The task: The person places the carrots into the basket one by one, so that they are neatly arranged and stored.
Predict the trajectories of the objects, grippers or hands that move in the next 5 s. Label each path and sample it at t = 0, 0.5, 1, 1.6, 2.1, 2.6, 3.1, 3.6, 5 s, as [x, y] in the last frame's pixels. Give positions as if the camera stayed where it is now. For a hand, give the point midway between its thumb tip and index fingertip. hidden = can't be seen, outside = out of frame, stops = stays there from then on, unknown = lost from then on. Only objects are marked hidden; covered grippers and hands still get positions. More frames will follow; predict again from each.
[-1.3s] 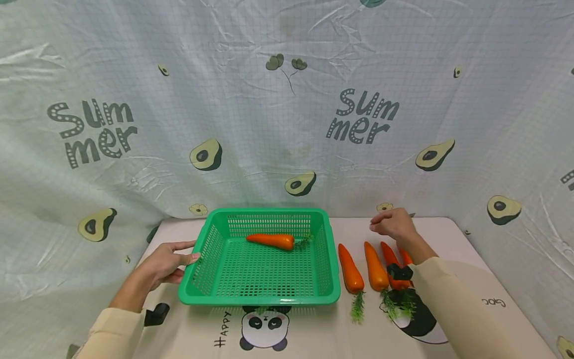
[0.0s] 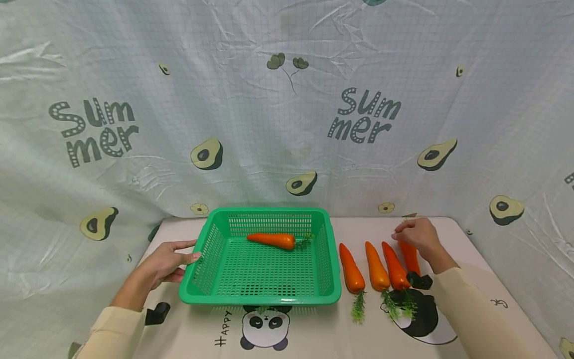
right hand: [390, 235] [400, 243] [405, 246] [409, 248] [411, 253] [411, 254] [408, 254] [407, 254] [406, 248]

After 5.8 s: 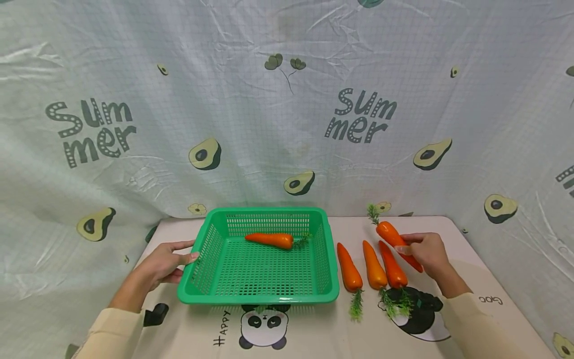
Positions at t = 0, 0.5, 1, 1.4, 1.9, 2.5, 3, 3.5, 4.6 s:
orange carrot with green leaves: [398, 244] [394, 243] [388, 241] [384, 240] [378, 239] [371, 238] [364, 236] [357, 236] [344, 233]
right hand: [396, 243] [391, 241] [384, 240] [380, 240] [375, 240] [366, 238] [360, 237] [353, 237] [341, 234]

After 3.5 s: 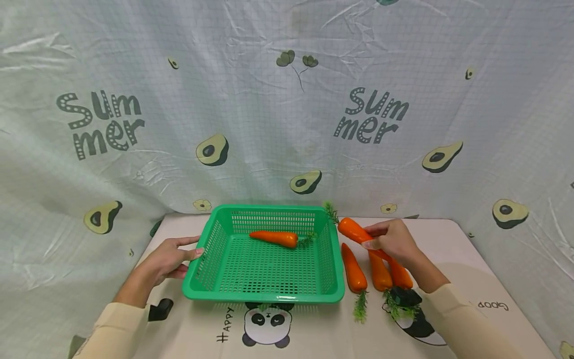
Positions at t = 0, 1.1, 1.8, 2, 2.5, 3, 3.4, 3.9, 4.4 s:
orange carrot with green leaves: [363, 237] [350, 234] [344, 234] [341, 234] [334, 231] [328, 230] [322, 230] [316, 231] [310, 232]
right hand: [359, 238] [347, 235] [338, 233] [336, 232] [329, 231] [323, 232] [318, 231] [312, 233] [305, 233]

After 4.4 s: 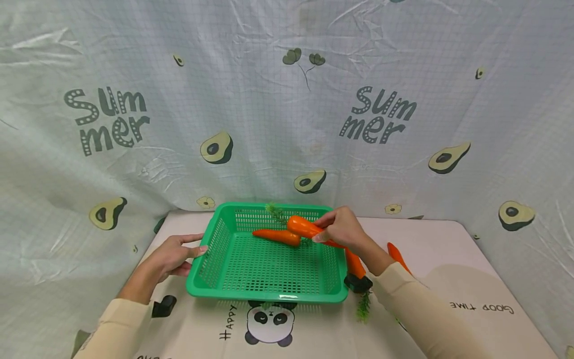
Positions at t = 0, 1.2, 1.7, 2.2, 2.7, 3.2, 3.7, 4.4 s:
orange carrot with green leaves: [314, 231] [302, 231] [298, 230] [293, 231] [289, 229] [287, 229] [285, 230] [281, 231]
right hand: [309, 233] [297, 233] [293, 233] [287, 232] [284, 231] [282, 230] [280, 231] [275, 232]

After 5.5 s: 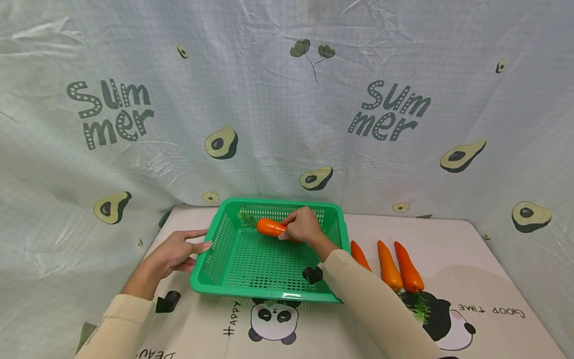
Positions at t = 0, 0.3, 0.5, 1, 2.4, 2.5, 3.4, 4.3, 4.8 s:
orange carrot with green leaves: [283, 230] [283, 231] [283, 232] [282, 235] [282, 237] [282, 238] [283, 243] stops
right hand: [276, 232] [276, 232] [276, 233] [276, 235] [276, 237] [276, 238] [279, 240] [283, 227] [296, 222]

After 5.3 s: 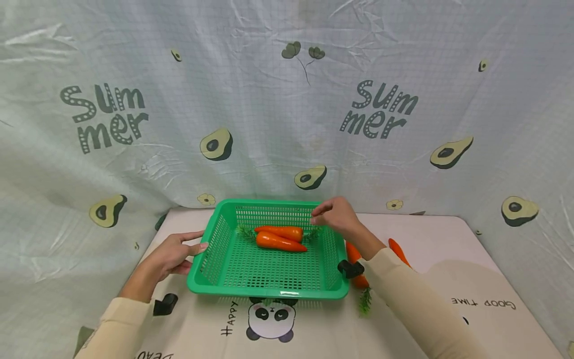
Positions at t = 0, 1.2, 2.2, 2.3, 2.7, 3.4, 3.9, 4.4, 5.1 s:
right hand: [307, 219] [348, 233] [371, 246] [374, 248] [386, 255] [399, 261] [398, 263] [400, 268] [397, 261]

